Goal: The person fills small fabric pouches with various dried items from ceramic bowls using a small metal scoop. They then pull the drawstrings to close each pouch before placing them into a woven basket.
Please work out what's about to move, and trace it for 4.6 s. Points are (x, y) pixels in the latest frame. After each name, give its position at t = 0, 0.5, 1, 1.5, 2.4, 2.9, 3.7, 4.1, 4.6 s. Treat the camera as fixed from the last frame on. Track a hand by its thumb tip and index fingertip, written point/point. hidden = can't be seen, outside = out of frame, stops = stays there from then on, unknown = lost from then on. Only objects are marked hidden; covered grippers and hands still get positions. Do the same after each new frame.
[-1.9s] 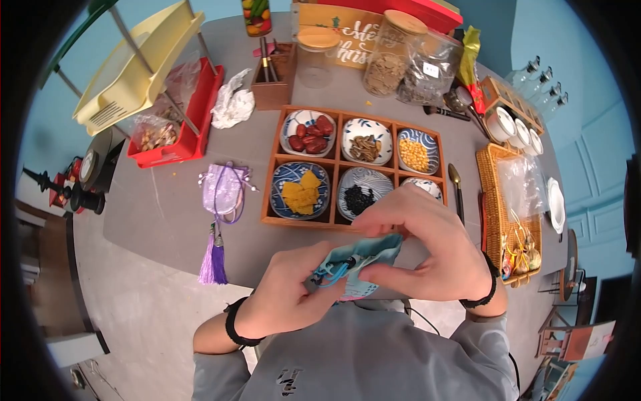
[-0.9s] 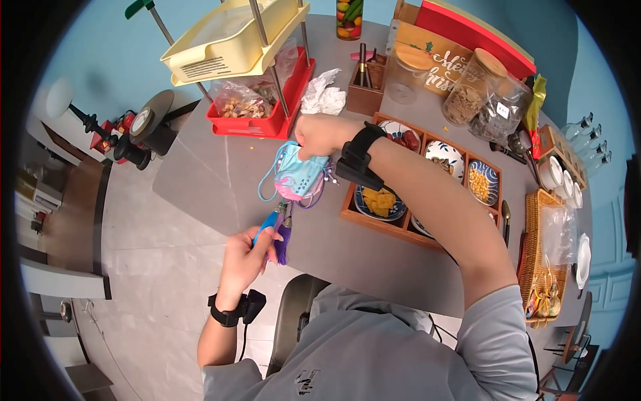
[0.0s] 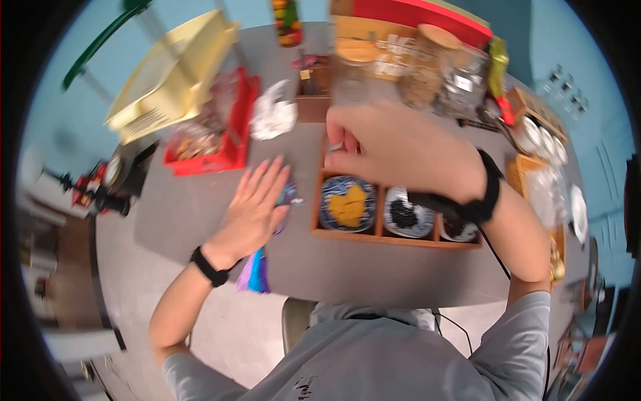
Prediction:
cream floral pouch: (537, 272) (537, 272) (537, 272) (537, 272) (433, 275) (423, 281) (417, 287) stops
left hand: (282, 208)/(285, 169) (286, 210)/(284, 172) (290, 211)/(287, 173) (288, 237)/(275, 184) (410, 294)/(414, 274) (396, 298)/(410, 283) (387, 310)/(398, 304) (373, 306)/(386, 296) (375, 304)/(391, 289)
right hand: (337, 163)/(350, 145) (468, 293)/(471, 276) (540, 265)/(542, 260) (532, 275)/(540, 271) (417, 292)/(432, 273) (409, 299)/(424, 277) (428, 304)/(426, 297) (438, 306)/(439, 296) (430, 301)/(436, 291)

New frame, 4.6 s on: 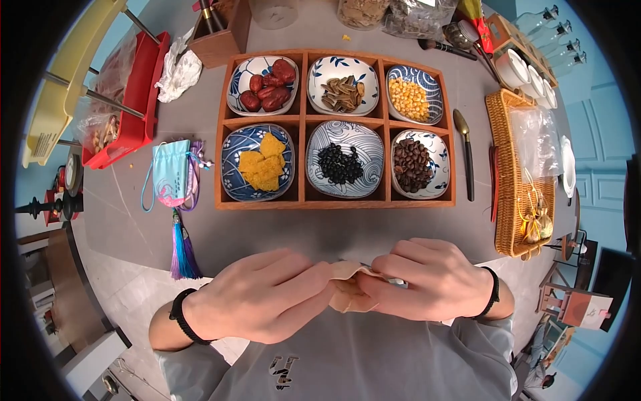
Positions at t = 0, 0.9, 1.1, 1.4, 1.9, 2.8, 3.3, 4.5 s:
cream floral pouch: (353, 286) (284, 288) (250, 273) (214, 210) (251, 163) (220, 153) (202, 192) (208, 188)
left hand: (301, 300)/(317, 283) (319, 294)/(275, 236) (281, 270)/(228, 229) (213, 229)/(189, 180) (197, 190)/(231, 126) (212, 198)/(223, 115) (198, 207)/(202, 130) (210, 209)/(206, 124)
right hand: (378, 292)/(384, 283) (294, 335)/(288, 318) (329, 323)/(324, 300) (349, 302)/(346, 277) (362, 297)/(359, 272) (366, 297)/(364, 273) stops

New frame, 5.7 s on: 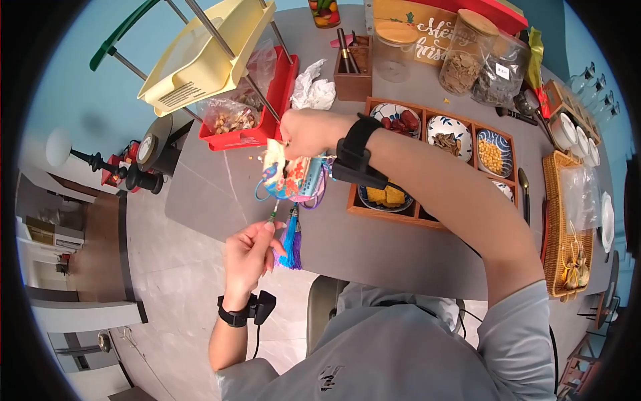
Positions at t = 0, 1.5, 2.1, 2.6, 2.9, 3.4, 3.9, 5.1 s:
cream floral pouch: (286, 172) (303, 172) stops
gold pouch with yellow cord and tassel: (571, 276) (571, 276) (574, 272) (599, 242) (589, 259) (474, 293) (457, 287) (458, 275)
left hand: (269, 222)/(282, 228) (323, 180)/(321, 148) (315, 167)/(312, 131) (319, 181)/(322, 151) (429, 266)/(437, 250) (452, 295)/(468, 281) (426, 300)/(444, 294) (434, 281)/(451, 272)
right hand: (290, 153)/(297, 143) (591, 244)/(592, 241) (573, 274)/(575, 269) (596, 255)/(603, 257) (587, 267)/(596, 267) (482, 303)/(495, 291) (477, 300)/(481, 291) (478, 286)/(480, 276)

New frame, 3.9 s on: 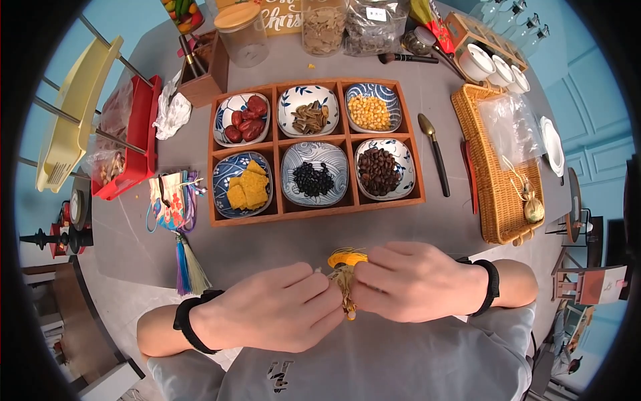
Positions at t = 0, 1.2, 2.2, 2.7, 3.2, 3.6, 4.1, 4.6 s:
gold pouch with yellow cord and tassel: (347, 283) (338, 272) (339, 264) (309, 263) (311, 282) (301, 274) (270, 207) (277, 181)
left hand: (306, 307)/(322, 299) (300, 289)/(312, 280) (333, 298)/(318, 252) (352, 286)/(299, 200) (335, 295)/(318, 242) (325, 291)/(312, 233) (267, 232)/(257, 171) (264, 205)/(273, 148)
right hand: (374, 295)/(373, 286) (370, 279)/(364, 270) (360, 304)/(347, 251) (357, 324)/(313, 263) (359, 296)/(342, 282) (357, 287)/(335, 274) (372, 280)/(363, 258) (379, 283)/(373, 259)

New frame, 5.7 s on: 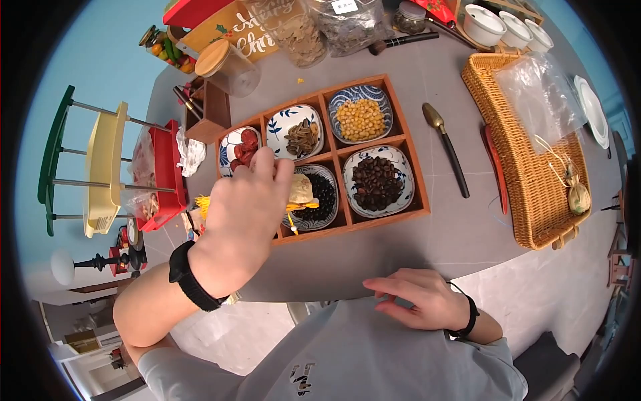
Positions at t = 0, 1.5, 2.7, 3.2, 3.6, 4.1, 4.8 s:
gold pouch with yellow cord and tassel: (297, 191) (260, 311) (196, 229) stops
tan pouch with beaded cord: (578, 196) (578, 196) (578, 196) (578, 196) (578, 196) (573, 192) (597, 185)
left hand: (247, 214)/(269, 171) (282, 343)/(231, 287) (198, 267)/(191, 264) (196, 226)/(191, 200) (211, 225)/(202, 196) (212, 224)/(203, 198) (218, 283)/(205, 249)
right hand: (379, 307)/(368, 282) (266, 342)/(255, 322) (197, 217)/(195, 202) (203, 171)/(197, 145) (579, 129)/(583, 125) (575, 189)/(578, 182) (598, 185)/(603, 174)

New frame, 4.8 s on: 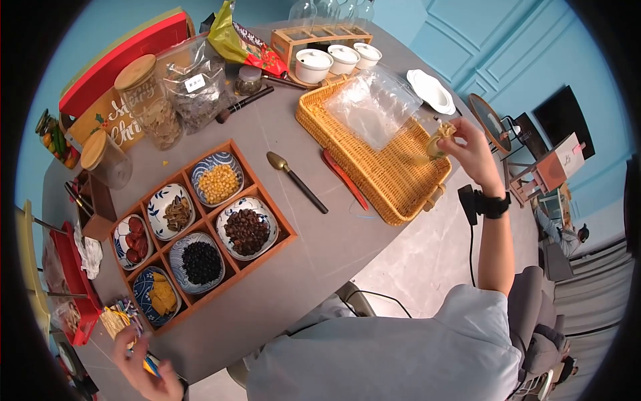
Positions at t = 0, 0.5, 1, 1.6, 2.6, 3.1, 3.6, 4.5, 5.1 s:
tan pouch with beaded cord: (440, 141) (326, 283) (271, 326) (266, 326) (267, 322) (263, 332) (268, 323) (280, 334) (241, 332)
left hand: (158, 361)/(134, 334) (277, 347)/(265, 336) (249, 353)/(239, 340) (233, 357)/(231, 344) (241, 353)/(237, 347) (230, 361)/(225, 354) (237, 361)/(235, 341) (301, 361)/(243, 285) (280, 348)/(220, 298)
right hand: (440, 141)/(443, 130) (326, 308)/(320, 273) (262, 346)/(247, 321) (281, 328)/(287, 316) (276, 336)/(256, 325) (284, 329)/(273, 326) (272, 347)/(224, 303) (260, 349)/(235, 262) (261, 340)/(235, 261)

